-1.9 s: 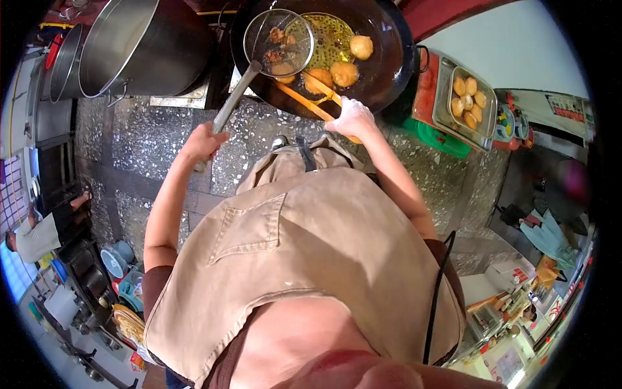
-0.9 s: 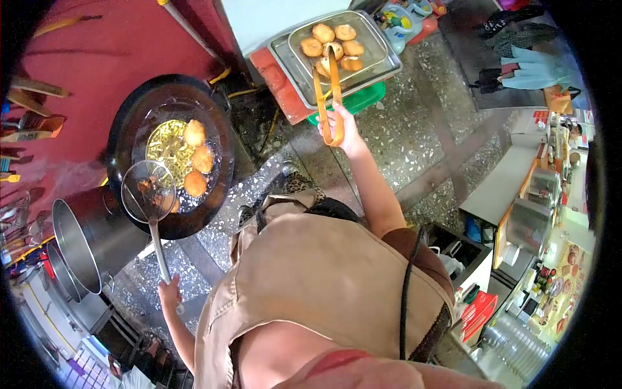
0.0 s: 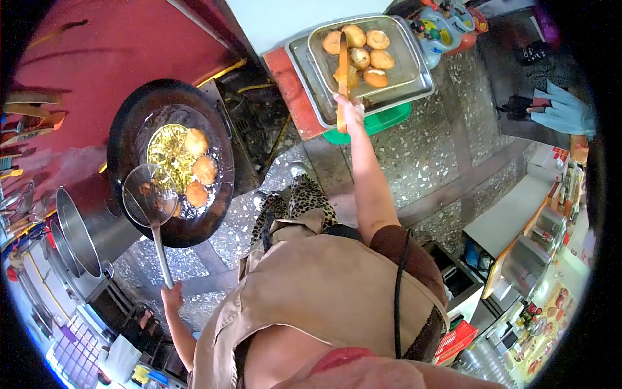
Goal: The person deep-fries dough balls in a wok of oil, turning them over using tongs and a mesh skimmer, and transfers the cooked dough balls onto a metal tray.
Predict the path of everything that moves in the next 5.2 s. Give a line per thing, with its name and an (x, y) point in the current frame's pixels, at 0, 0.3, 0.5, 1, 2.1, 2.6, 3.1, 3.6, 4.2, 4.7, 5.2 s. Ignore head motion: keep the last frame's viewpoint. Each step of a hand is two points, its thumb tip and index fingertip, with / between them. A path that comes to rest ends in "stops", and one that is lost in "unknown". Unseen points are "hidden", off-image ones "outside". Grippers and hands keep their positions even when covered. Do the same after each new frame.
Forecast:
orange wooden tongs: (343, 82) (339, 75) (340, 79) (340, 85) (225, 179) (215, 208) stops
golden dough ball: (332, 42) (321, 39) (325, 41) (332, 46) (185, 159) (201, 200) (198, 191) stops
browned dough ball: (196, 194) (196, 194) (196, 194) (196, 194) (196, 194) (172, 224) (130, 278) stops
right hand: (335, 96)/(339, 95) (335, 93)/(339, 90) (335, 89)/(337, 93) (344, 90)/(335, 96) (262, 199)/(256, 182) (241, 202)/(216, 187) (235, 210)/(225, 180) (239, 207)/(229, 181) stops

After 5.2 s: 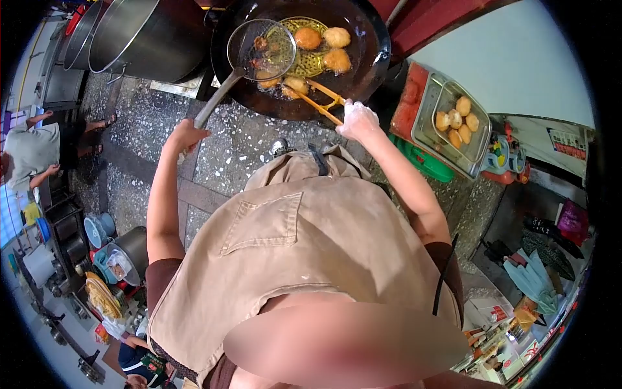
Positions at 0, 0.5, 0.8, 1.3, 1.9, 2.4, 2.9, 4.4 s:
orange wooden tongs: (323, 101) (326, 102) (339, 101) (359, 91) (367, 77) stops
golden dough ball: (294, 88) (297, 88) (311, 89) (332, 81) (343, 64) stops
right hand: (342, 127)/(352, 104) (348, 124)/(354, 99) (365, 122)/(369, 98) (383, 111)/(386, 90) (387, 94)/(391, 76) stops

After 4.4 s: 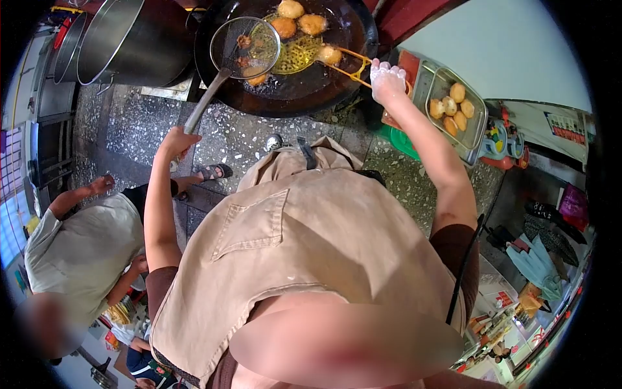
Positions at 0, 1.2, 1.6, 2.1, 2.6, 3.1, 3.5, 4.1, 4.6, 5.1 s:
orange wooden tongs: (357, 68) (345, 81) (317, 96) (302, 98) (305, 100) (306, 100) (309, 98) (331, 96) (353, 75) (356, 64)
golden dough ball: (329, 55) (319, 68) (286, 81) (276, 84) (275, 86) (276, 87) (281, 81) (302, 82) (327, 61) (331, 50)
right hand: (380, 83)/(379, 61) (371, 99)/(372, 74) (340, 116)/(344, 89) (320, 122)/(330, 93) (326, 124)/(335, 98) (328, 125)/(336, 98) (331, 124)/(342, 94) (355, 117)/(360, 91) (376, 93)/(379, 71) (380, 80)/(382, 62)

